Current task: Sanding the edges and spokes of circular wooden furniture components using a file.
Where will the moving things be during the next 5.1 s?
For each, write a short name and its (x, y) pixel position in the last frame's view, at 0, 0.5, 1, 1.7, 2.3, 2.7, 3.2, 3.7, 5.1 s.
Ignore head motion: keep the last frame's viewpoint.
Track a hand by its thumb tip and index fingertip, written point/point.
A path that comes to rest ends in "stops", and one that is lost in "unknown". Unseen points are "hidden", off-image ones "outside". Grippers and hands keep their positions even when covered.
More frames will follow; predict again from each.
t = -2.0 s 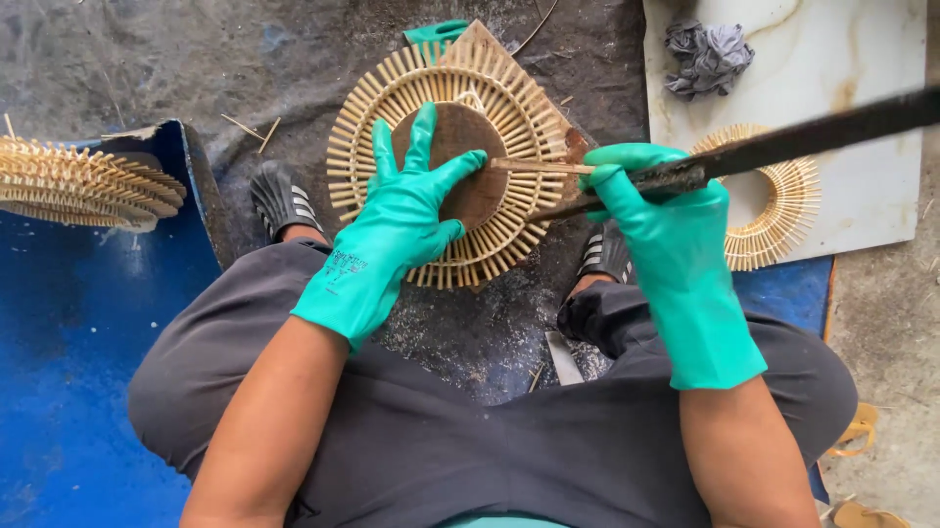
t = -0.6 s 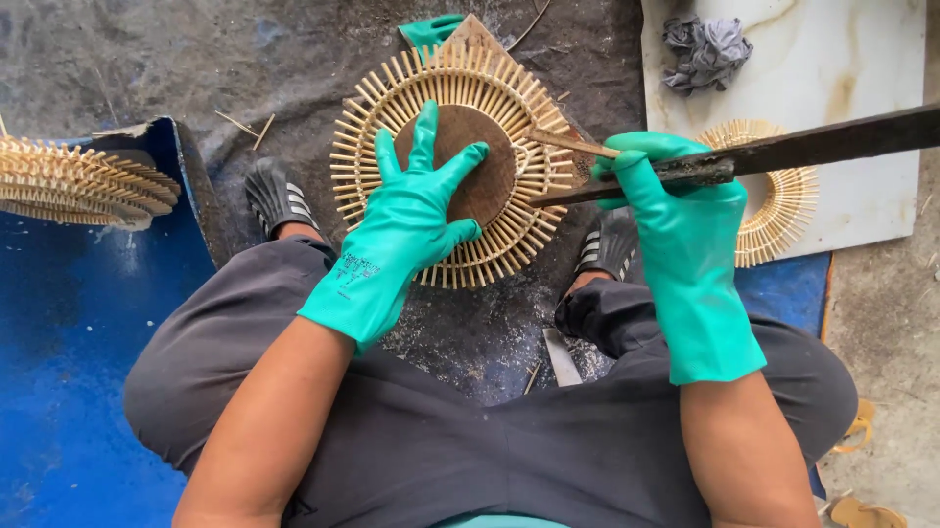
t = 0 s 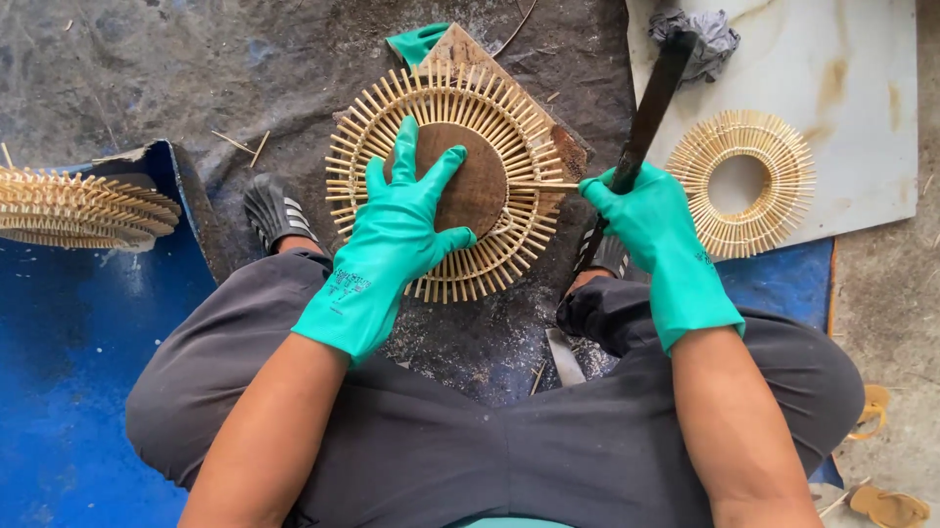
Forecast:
spoked bamboo ring: (445, 183) (443, 180) (444, 189) (447, 185) (462, 217) (476, 228) (628, 288) (441, 228) (431, 234)
long dark metal file: (634, 154) (728, 146) (740, 140) (637, 152) (623, 174) (592, 180) (661, 222) (744, 273) (597, 374)
brown wooden disc with handle: (448, 183) (444, 185) (447, 190) (447, 188) (463, 213) (506, 216) (603, 276) (442, 221) (436, 232)
thin flat wooden stick: (546, 185) (578, 160) (561, 158) (547, 184) (567, 244) stops
left hand: (468, 245)/(458, 154) (465, 248)/(460, 156) (457, 253)/(466, 167) (463, 255)/(462, 167) (359, 207)/(337, 204) (380, 231)/(408, 214) (597, 296)/(570, 221) (443, 219)/(436, 195) (476, 294)/(483, 178)
right hand: (587, 185)/(598, 189) (624, 165)/(612, 164) (611, 160)/(604, 156) (591, 184)/(597, 192) (585, 196)/(585, 195) (552, 214)/(552, 194) (638, 201)/(612, 195) (735, 254)/(691, 229) (601, 326)/(586, 293)

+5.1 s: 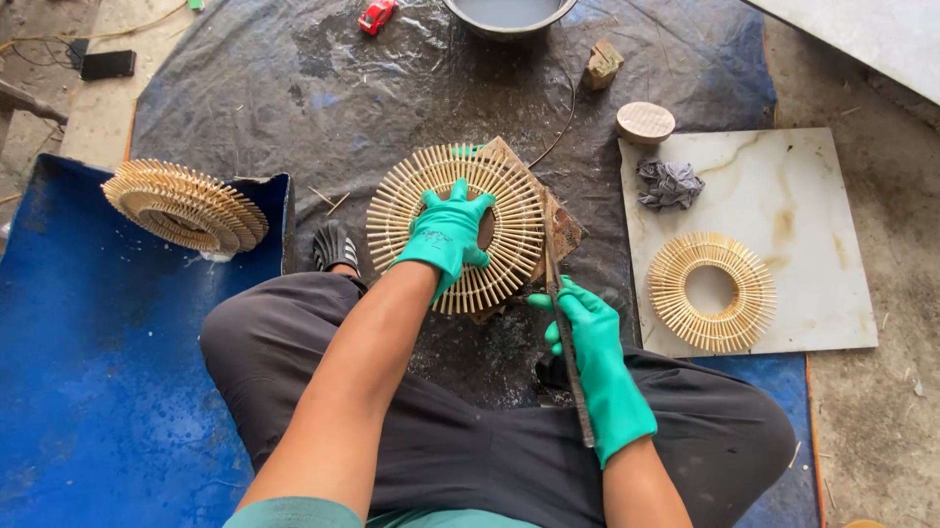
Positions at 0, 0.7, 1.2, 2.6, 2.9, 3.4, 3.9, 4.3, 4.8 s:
long dark metal file: (567, 340) (571, 332) (570, 335) (569, 337) (573, 337) (566, 334) (566, 326) (568, 329) (564, 321)
left hand: (482, 272)/(493, 200) (491, 258)/(486, 194) (489, 262)/(490, 194) (491, 249)/(487, 190) (490, 244)/(487, 187) (488, 248)/(489, 186) (483, 252)/(492, 193) (490, 243)/(492, 195) (490, 242)/(487, 179)

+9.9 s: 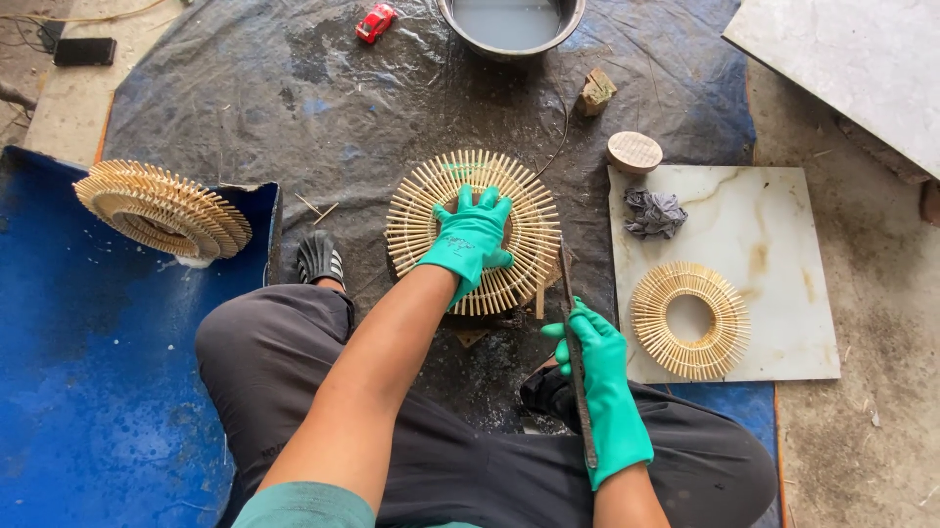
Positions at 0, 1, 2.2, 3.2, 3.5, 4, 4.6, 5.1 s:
left hand: (510, 265)/(507, 200) (518, 257)/(519, 222) (516, 267)/(512, 206) (511, 273)/(521, 220) (514, 266)/(515, 213) (507, 275)/(513, 210) (506, 274)/(519, 225) (502, 262)/(519, 218)

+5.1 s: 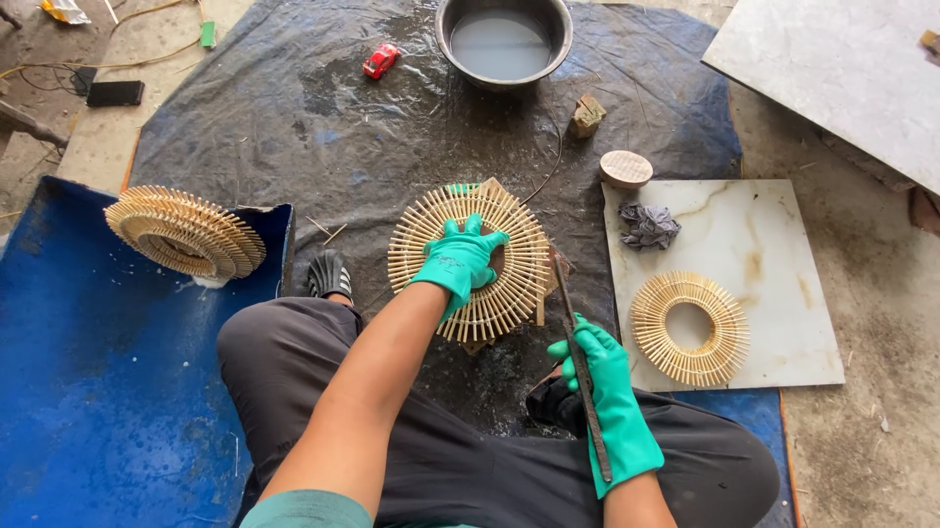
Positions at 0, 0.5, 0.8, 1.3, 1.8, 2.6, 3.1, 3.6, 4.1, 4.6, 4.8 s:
long dark metal file: (580, 368) (576, 371) (579, 370) (573, 380) (574, 379) (565, 366) stops
left hand: (491, 281)/(506, 239) (490, 276)/(503, 233) (494, 273)/(500, 229) (495, 262)/(489, 222) (493, 263)/(487, 223) (487, 281)/(489, 232) (480, 285)/(482, 228) (479, 287)/(478, 233) (471, 286)/(479, 234) stops
right hand: (580, 329)/(567, 320) (581, 331)/(567, 329) (579, 332)/(565, 327) (576, 339)/(565, 331) (575, 337)/(563, 328) (567, 327)/(555, 318) stops

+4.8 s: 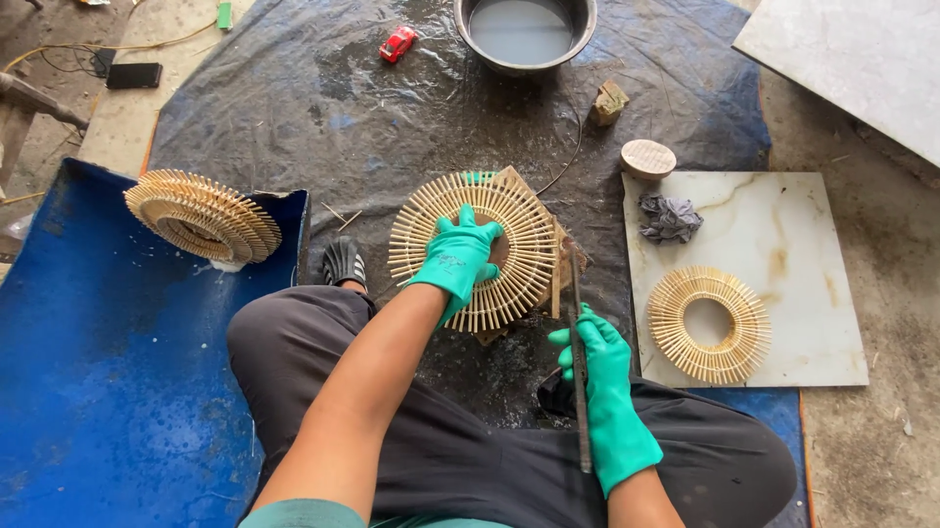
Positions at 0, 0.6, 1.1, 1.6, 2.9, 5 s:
long dark metal file: (579, 359) (579, 357) (583, 370) (583, 365) (614, 344) hidden
brown wooden disc with handle: (474, 248) (471, 249) (470, 244) (472, 244) (494, 250) (494, 250)
left hand: (487, 280)/(499, 234) (478, 283)/(498, 238) (484, 279)/(498, 233) (489, 275)/(497, 230) (473, 257)/(439, 210) (364, 185)/(337, 169)
right hand: (582, 319)/(569, 317) (582, 318)/(572, 309) (584, 324)/(570, 317) (584, 323)/(572, 317) (627, 281)/(627, 258) unknown

